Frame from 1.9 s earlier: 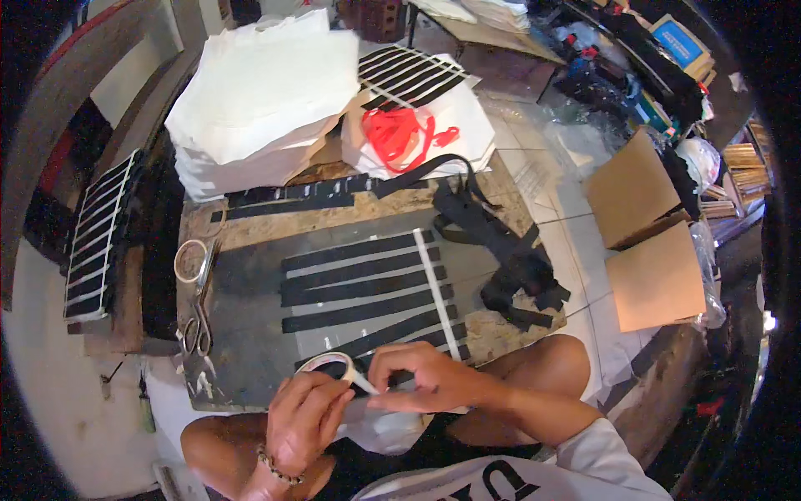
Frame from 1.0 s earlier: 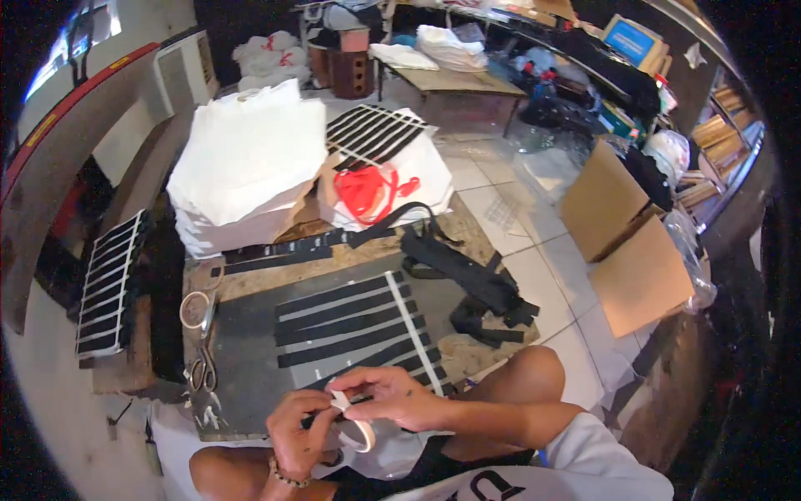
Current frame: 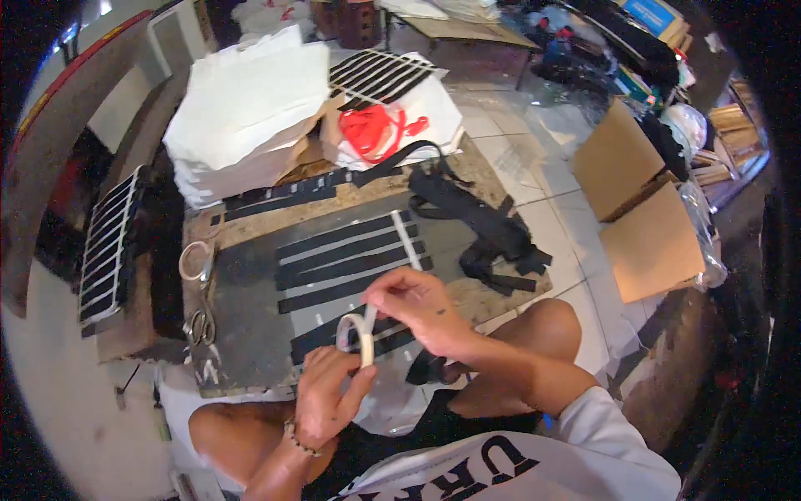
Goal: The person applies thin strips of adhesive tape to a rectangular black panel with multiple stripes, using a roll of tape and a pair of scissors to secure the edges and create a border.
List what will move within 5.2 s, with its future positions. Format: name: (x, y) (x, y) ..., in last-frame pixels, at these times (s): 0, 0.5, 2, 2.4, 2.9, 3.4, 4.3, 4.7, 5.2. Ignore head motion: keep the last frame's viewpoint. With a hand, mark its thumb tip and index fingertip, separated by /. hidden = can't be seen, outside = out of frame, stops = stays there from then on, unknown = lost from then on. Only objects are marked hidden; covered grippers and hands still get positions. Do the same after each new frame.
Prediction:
roll of cream masking tape: (355, 343) (335, 344) (306, 352) (283, 331) (289, 335) (306, 338) (301, 327) (295, 318) (303, 324)
left hand: (374, 373)/(365, 367) (349, 375)/(340, 371) (332, 374)/(320, 369) (304, 348)/(294, 349) (313, 352)/(303, 353) (323, 357)/(314, 358) (323, 355)/(309, 351) (319, 345)/(313, 345) (319, 338)/(319, 325)
right hand: (372, 298)/(366, 292) (363, 308)/(358, 298) (323, 280)/(318, 260) (318, 275)/(313, 271) (308, 323)/(291, 310) (337, 301)/(336, 295) (330, 280)/(333, 282) (287, 238)/(290, 231) (285, 240)/(285, 236)

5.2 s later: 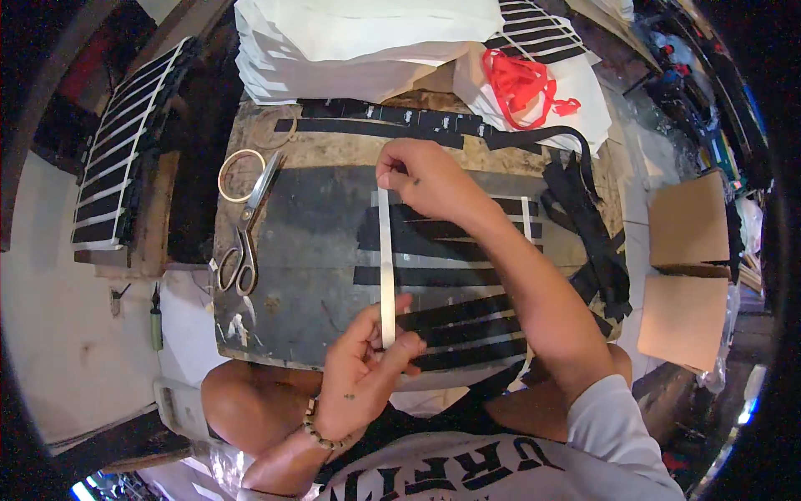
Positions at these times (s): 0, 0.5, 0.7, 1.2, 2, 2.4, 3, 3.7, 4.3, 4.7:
roll of cream masking tape: (388, 307) (388, 303) (392, 301) (387, 301) (387, 301) (383, 301) (377, 302) (342, 106) (340, 116) (338, 116)
left hand: (415, 341)/(412, 317) (414, 344)/(402, 298) (422, 348)/(403, 297) (421, 349)/(397, 293) (418, 348)/(394, 296) (396, 322)/(381, 292) (388, 349)/(386, 312) (322, 95)/(325, 67) (317, 109)/(314, 101) (317, 109)/(312, 97)
right hand: (384, 180)/(385, 174) (382, 179)/(386, 173) (379, 184)/(383, 177) (380, 185)/(384, 179) (378, 189)/(382, 180) (378, 187)/(381, 178) (373, 186)/(377, 177) (383, 186)/(380, 175) (401, 226)/(395, 207) (398, 228)/(390, 205)

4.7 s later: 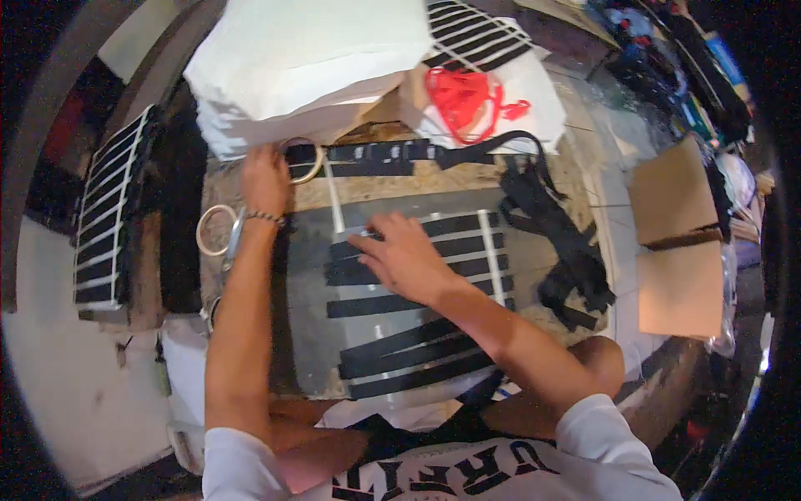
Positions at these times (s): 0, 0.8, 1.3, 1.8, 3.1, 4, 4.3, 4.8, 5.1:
left hand: (280, 157)/(273, 146) (334, 251)/(315, 248) (333, 251)/(314, 248) (332, 249)/(316, 245) (327, 252)/(319, 245) (320, 238)/(315, 234) (323, 234)/(318, 228) (327, 244)/(318, 239) (328, 244)/(321, 236)
right hand: (365, 260)/(355, 239) (484, 244)/(482, 226) (487, 244)/(485, 227) stops

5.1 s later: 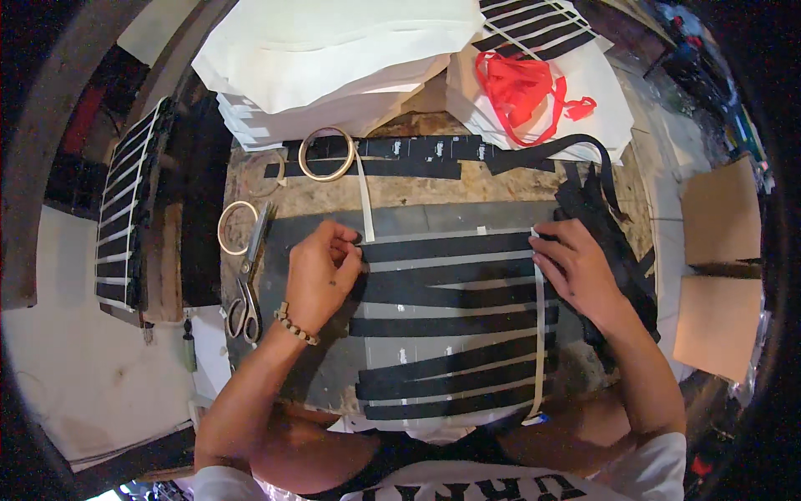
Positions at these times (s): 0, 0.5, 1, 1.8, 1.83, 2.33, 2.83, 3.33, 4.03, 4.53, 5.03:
left hand: (356, 249)/(349, 240) (355, 247)/(346, 238) (330, 209)/(321, 196) (336, 184)/(333, 175) (336, 184)/(333, 174) (358, 243)/(346, 238) (359, 255)/(349, 247) (346, 236)/(342, 232) (356, 250)/(346, 247) stops
right hand: (539, 261)/(536, 242) (540, 262)/(537, 241) (542, 260)/(538, 241) (388, 306)/(379, 266) (388, 306)/(379, 266) (407, 288)/(405, 255) (537, 252)/(535, 241) (533, 257)/(533, 242) (536, 256)/(535, 242) stops

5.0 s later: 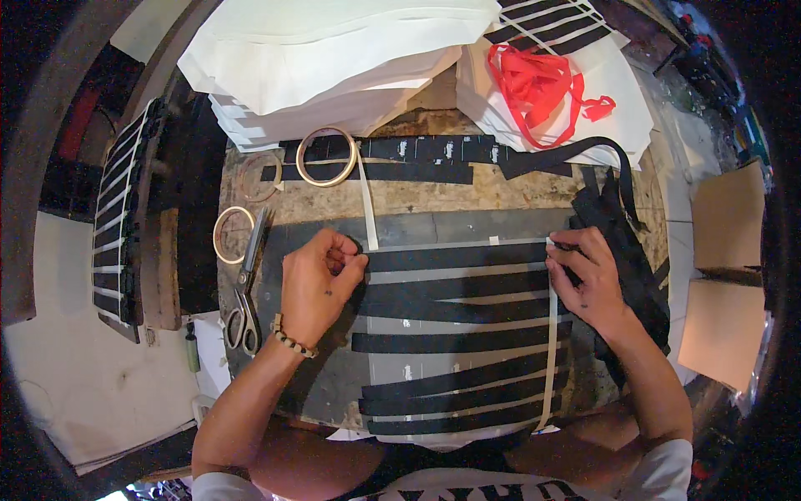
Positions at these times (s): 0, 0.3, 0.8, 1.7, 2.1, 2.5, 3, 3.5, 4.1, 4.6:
left hand: (362, 256)/(349, 254) (363, 258)/(349, 254) (361, 258)/(347, 256) (365, 254)/(352, 252) (361, 251)/(349, 250) (362, 253)/(350, 254) (364, 253)/(350, 250) (357, 236)/(343, 234) (361, 254)/(348, 248) (364, 258)/(350, 248)

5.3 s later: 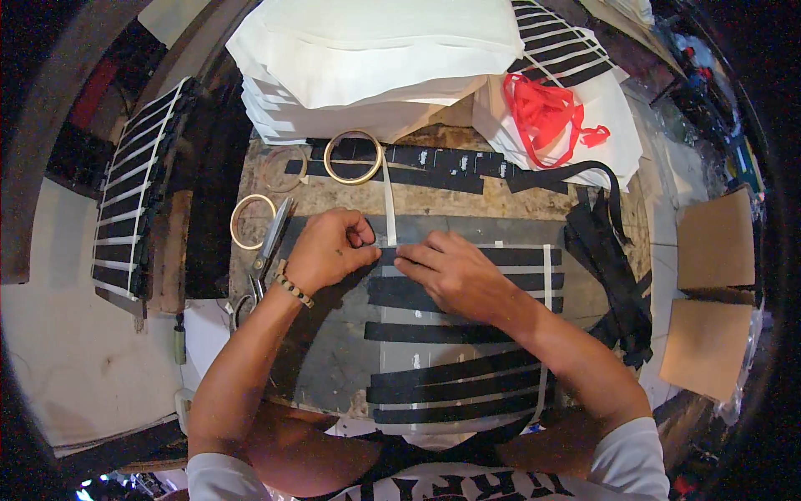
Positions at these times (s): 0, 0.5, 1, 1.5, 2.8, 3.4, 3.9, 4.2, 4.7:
roll of cream masking tape: (354, 158) (354, 158) (350, 159) (331, 214) (338, 286) (338, 267) (330, 250) (346, 204) (366, 180)
left hand: (375, 256)/(363, 244) (373, 251)/(362, 241) (336, 156)/(319, 146) (300, 200)/(287, 186) (308, 271)/(298, 246) (311, 251)/(303, 230) (302, 232)/(296, 212) (327, 186)/(322, 167) (349, 162)/(345, 154)
right hand: (422, 282)/(403, 263) (419, 282)/(405, 263) (417, 282)/(402, 265) (424, 280)/(401, 260) (424, 279)/(397, 253) (417, 265)/(395, 253) (394, 257)/(395, 239) (395, 264)/(397, 242) (405, 260)/(403, 242)

